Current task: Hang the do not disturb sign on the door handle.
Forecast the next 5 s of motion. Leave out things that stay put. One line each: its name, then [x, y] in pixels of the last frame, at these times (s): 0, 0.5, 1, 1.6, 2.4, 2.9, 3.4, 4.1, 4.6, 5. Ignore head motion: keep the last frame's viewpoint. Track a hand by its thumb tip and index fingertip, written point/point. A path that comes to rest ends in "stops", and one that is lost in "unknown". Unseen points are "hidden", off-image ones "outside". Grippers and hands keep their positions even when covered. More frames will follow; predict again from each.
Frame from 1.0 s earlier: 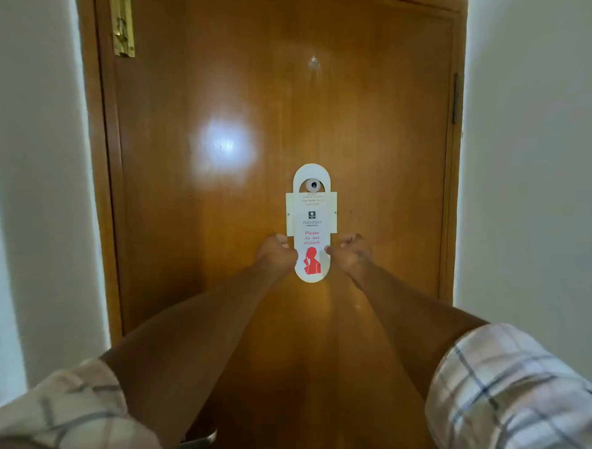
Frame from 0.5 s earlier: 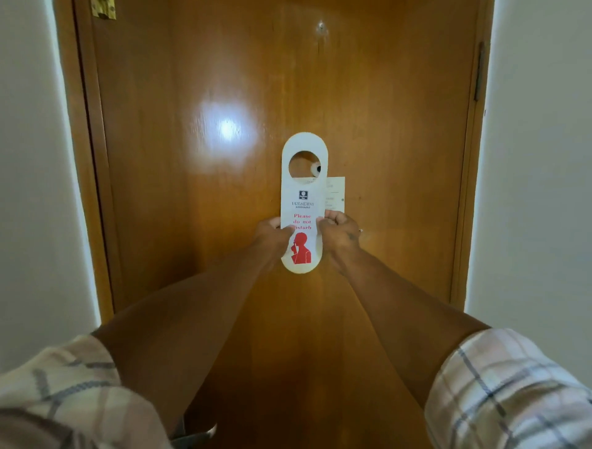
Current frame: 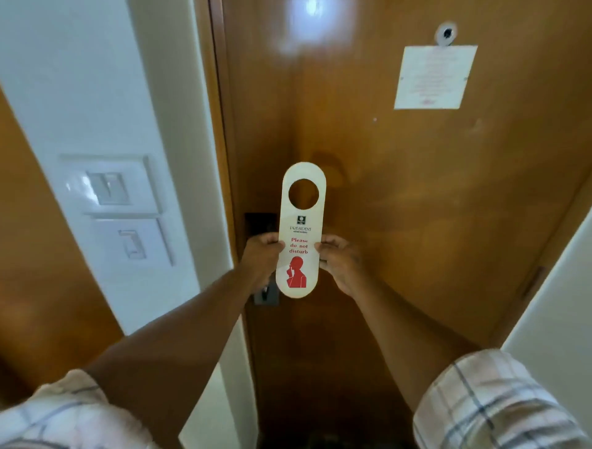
white do not disturb sign: [301, 231] [248, 315] [243, 310] [215, 402] outside outside outside outside hidden hidden
brown wooden door with lever handle: [388, 185] [356, 212] [333, 228] [356, 262] outside outside outside outside outside outside
left hand: [283, 246]/[286, 240] [233, 334]/[244, 324] [230, 326]/[239, 319] [198, 414]/[208, 408] outside outside outside outside outside outside
right hand: [314, 247]/[314, 243] [288, 295]/[285, 284] [268, 289]/[268, 300] [269, 341]/[269, 376] unknown

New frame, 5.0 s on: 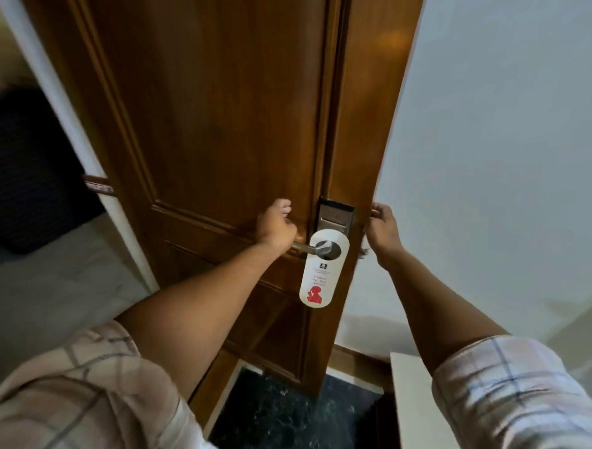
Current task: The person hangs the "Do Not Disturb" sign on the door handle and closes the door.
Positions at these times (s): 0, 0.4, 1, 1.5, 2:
brown wooden door with lever handle: [245, 157] [222, 153] [7, 162] outside outside
left hand: [284, 226]/[290, 205] [372, 229]/[315, 194] outside unknown
right hand: [367, 214]/[366, 205] [356, 247]/[344, 259] [62, 398]/[76, 413] outside outside

